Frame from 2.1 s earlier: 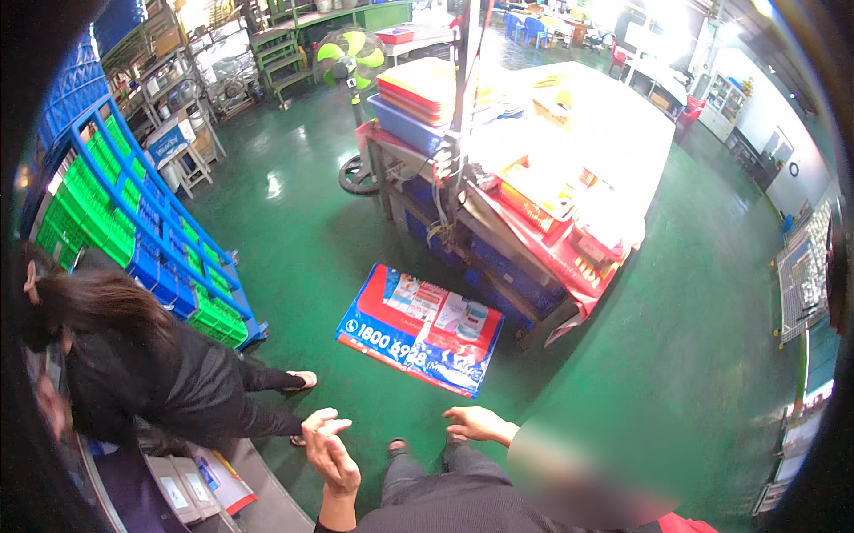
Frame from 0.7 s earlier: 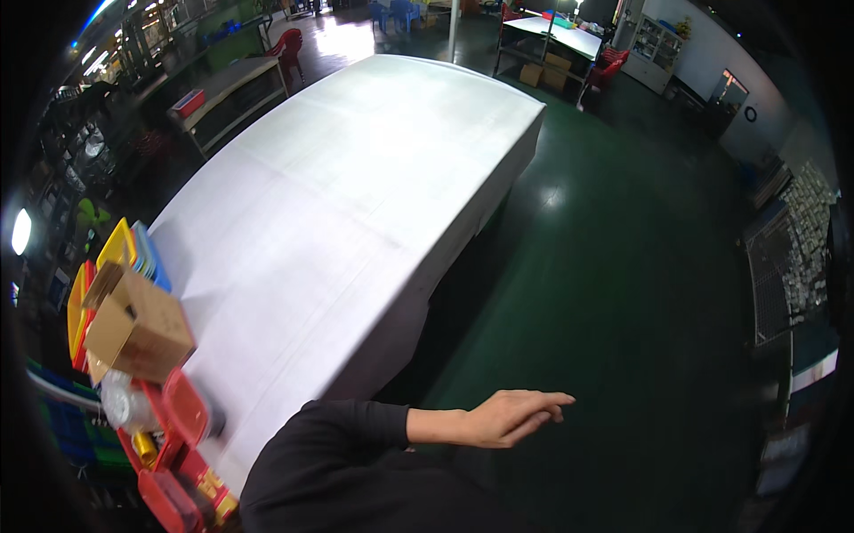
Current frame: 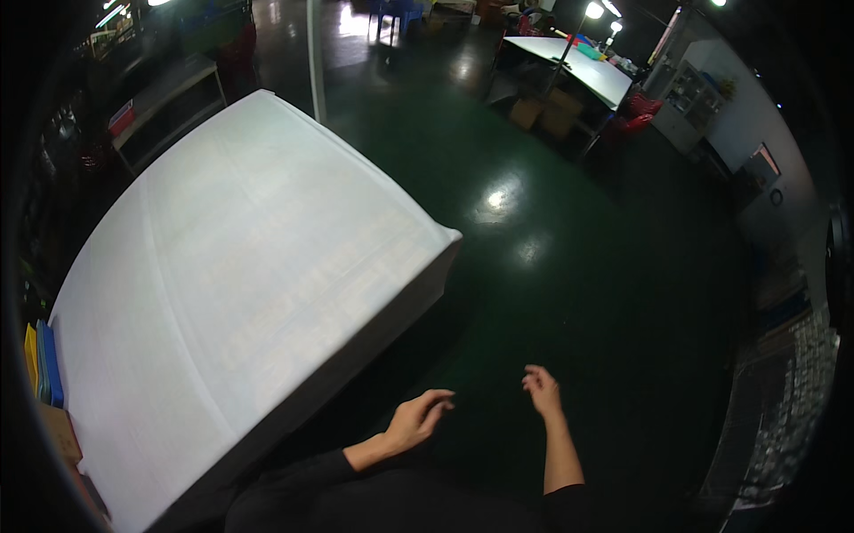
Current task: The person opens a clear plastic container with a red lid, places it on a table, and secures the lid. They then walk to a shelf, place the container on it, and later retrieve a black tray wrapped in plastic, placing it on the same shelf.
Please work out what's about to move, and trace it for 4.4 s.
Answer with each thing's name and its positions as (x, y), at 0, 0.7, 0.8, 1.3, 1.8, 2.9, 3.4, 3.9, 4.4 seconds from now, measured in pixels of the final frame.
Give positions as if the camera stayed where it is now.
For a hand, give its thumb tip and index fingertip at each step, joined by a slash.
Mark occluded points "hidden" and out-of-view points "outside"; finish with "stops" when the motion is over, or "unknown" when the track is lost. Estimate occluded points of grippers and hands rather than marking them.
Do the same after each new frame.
left hand: (441, 406)/(450, 393) (484, 109)/(485, 109) (474, 88)/(475, 88) (432, 68)/(429, 70) (387, 42)/(385, 45) outside (338, 1)/(337, 1) outside outside
right hand: (530, 383)/(530, 373) (556, 121)/(557, 121) (524, 93)/(523, 93) (501, 78)/(503, 79) (429, 33)/(430, 35) (383, 9)/(385, 10) outside stops

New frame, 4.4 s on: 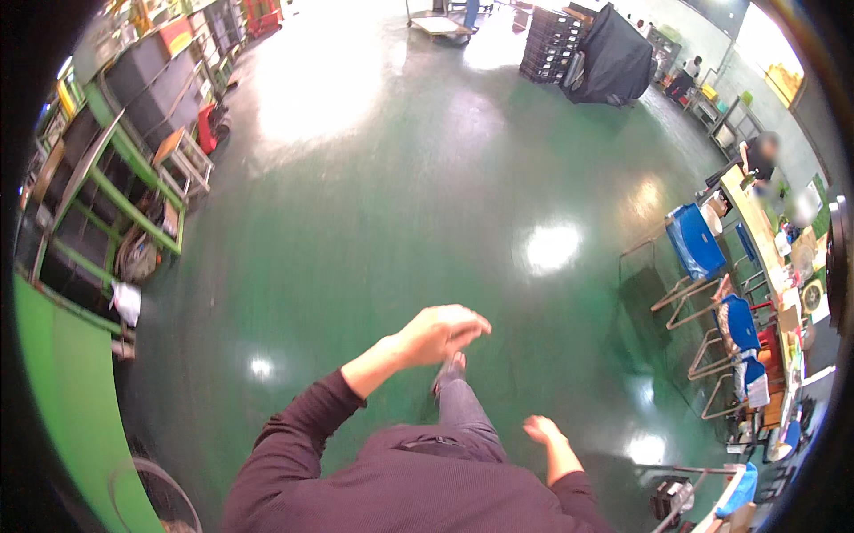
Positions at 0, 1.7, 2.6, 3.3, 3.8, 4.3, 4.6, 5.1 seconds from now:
left hand: (473, 330)/(483, 324) (457, 27)/(455, 29) outside outside outside outside outside outside
right hand: (527, 429)/(528, 425) (503, 42)/(504, 44) (500, 13)/(500, 15) (508, 1)/(508, 1) outside (528, 4)/(532, 5) (527, 4)/(532, 4) unknown

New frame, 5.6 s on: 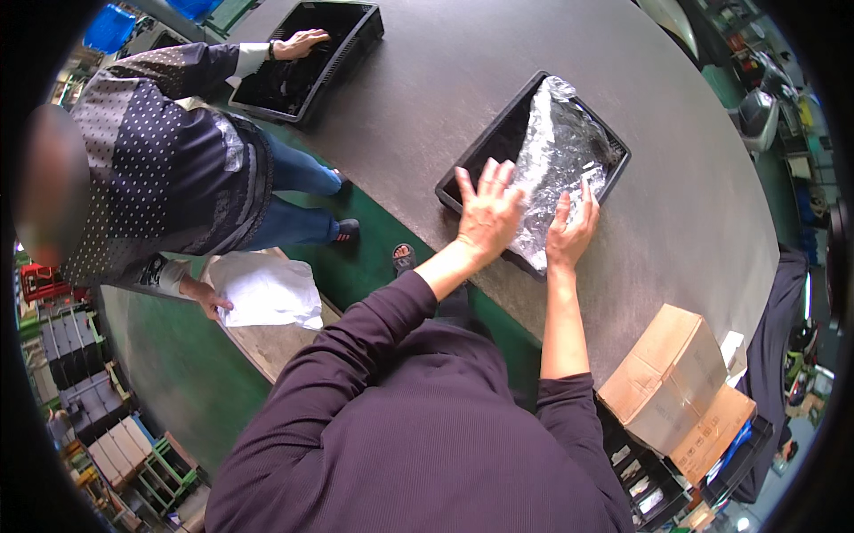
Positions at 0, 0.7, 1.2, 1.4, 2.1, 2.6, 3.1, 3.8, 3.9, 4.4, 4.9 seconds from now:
clear plastic sheet: (558, 167) (562, 189) (597, 207) (595, 215) (525, 193) (525, 197) stops
left hand: (516, 210)/(518, 193) (480, 196)/(488, 186) (555, 303)/(572, 267) (553, 306)/(572, 272) (490, 267)/(485, 231) (501, 254)/(493, 224) (514, 299)/(531, 265) (501, 305)/(523, 277) (502, 307)/(523, 278) (488, 307)/(522, 288) (484, 306)/(519, 286)
right hand: (561, 193)/(590, 182) (572, 201)/(586, 184) (622, 223)/(636, 210) (624, 229)/(638, 215) (542, 174)/(546, 164) (575, 211)/(582, 195) (572, 220)/(586, 203) unknown

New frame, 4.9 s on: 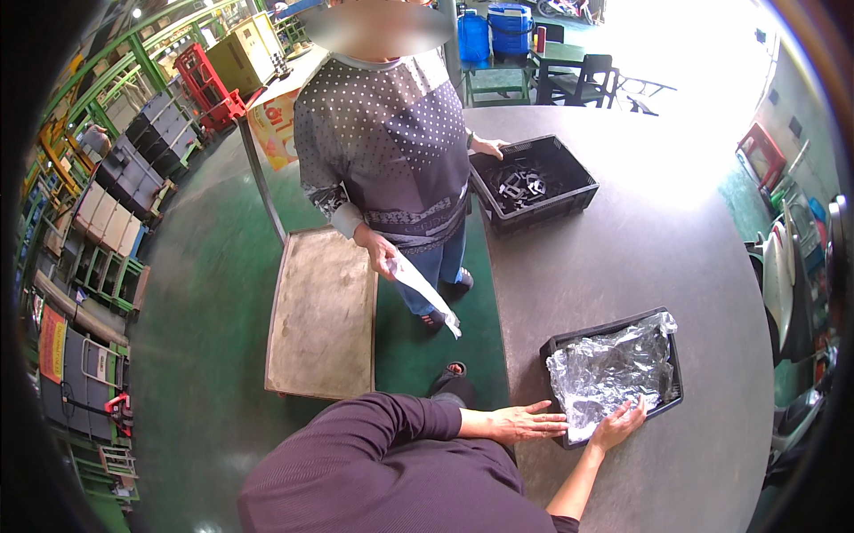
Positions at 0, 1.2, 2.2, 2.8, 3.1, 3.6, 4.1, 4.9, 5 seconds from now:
left hand: (524, 433)/(563, 432) (524, 431)/(565, 430) (525, 430)/(565, 430) (531, 434)/(568, 424) (544, 436)/(574, 422) (537, 419)/(563, 403) (546, 405)/(569, 383) (492, 347)/(510, 327) (473, 357)/(488, 338)

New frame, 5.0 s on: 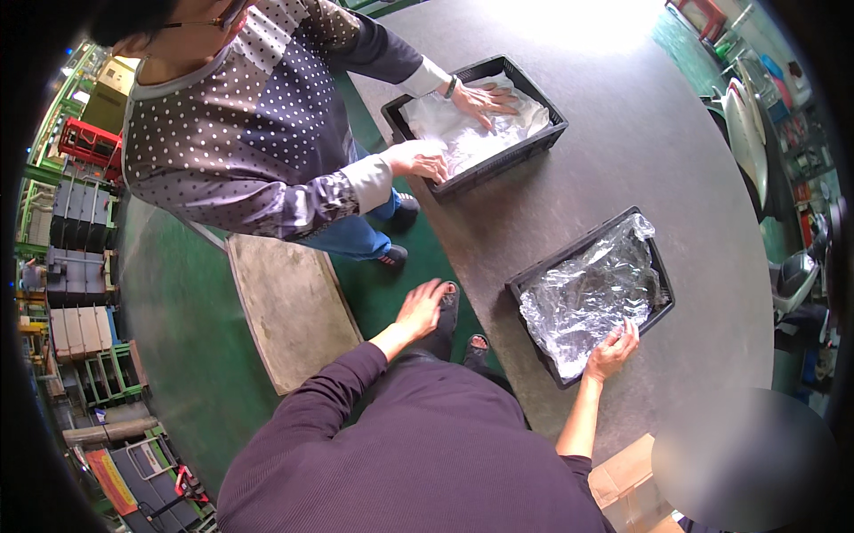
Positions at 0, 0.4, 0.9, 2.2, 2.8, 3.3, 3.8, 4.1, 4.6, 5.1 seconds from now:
black plastic tray: (591, 296) (591, 296) (591, 296) (591, 296) (591, 296) (591, 296) (591, 296) (593, 294) (587, 310) (513, 368)
clear plastic sheet: (591, 294) (591, 294) (591, 294) (591, 294) (591, 294) (591, 298) (596, 275) (597, 291) (587, 310) (511, 365)
left hand: (436, 310)/(444, 286) (397, 380)/(391, 360) (398, 387)/(386, 370) (386, 387)/(375, 372) (380, 399)/(372, 388) (401, 402)/(396, 392) (468, 353)/(467, 341) (540, 317)/(515, 307) (521, 314)/(498, 309) (410, 393)/(412, 391)
right hand: (621, 329)/(628, 321) (616, 323)/(621, 314) (618, 315)/(624, 305) (624, 322)/(621, 319) (514, 317)/(529, 292) (566, 297)/(579, 282) (628, 236)/(637, 223) (648, 243)/(656, 241) (654, 283)/(660, 283) (598, 306)/(599, 308)

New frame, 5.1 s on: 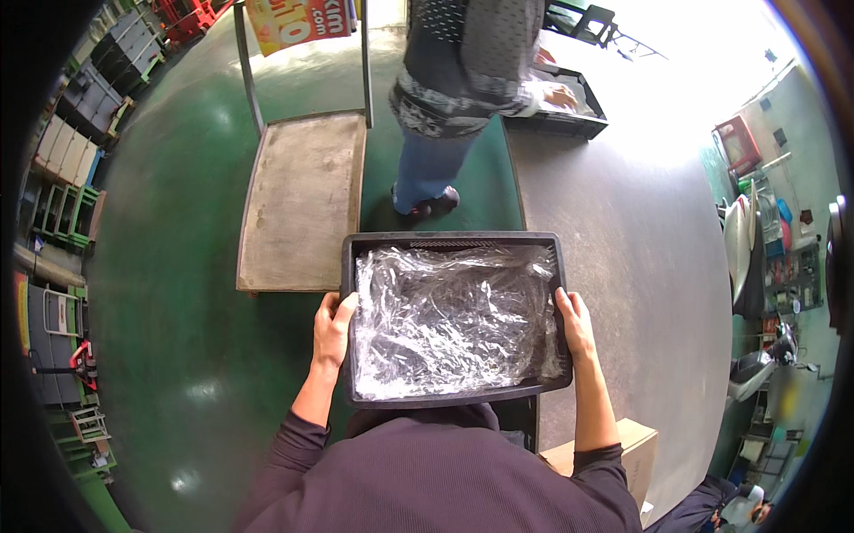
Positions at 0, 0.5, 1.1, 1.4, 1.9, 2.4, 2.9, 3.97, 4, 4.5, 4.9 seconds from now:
black plastic tray: (456, 317) (371, 331) (245, 396) (181, 436) (144, 473) (125, 488) (122, 506) hidden hidden hidden hidden
clear plastic sheet: (454, 320) (379, 333) (265, 378) (198, 427) (153, 466) (130, 484) (125, 503) hidden hidden hidden hidden
left hand: (349, 302)/(350, 306) (267, 349)/(276, 352) (234, 444)/(247, 443) (205, 486)/(214, 483) (176, 508)/(188, 512) (140, 514)/(148, 518) (137, 525)/(144, 529) unknown
right hand: (554, 297)/(552, 305) (483, 278)/(487, 285) (266, 272)/(284, 246) (164, 358)/(173, 354) (121, 439)/(123, 424) (113, 453)/(112, 449) (109, 484)/(108, 479) unknown

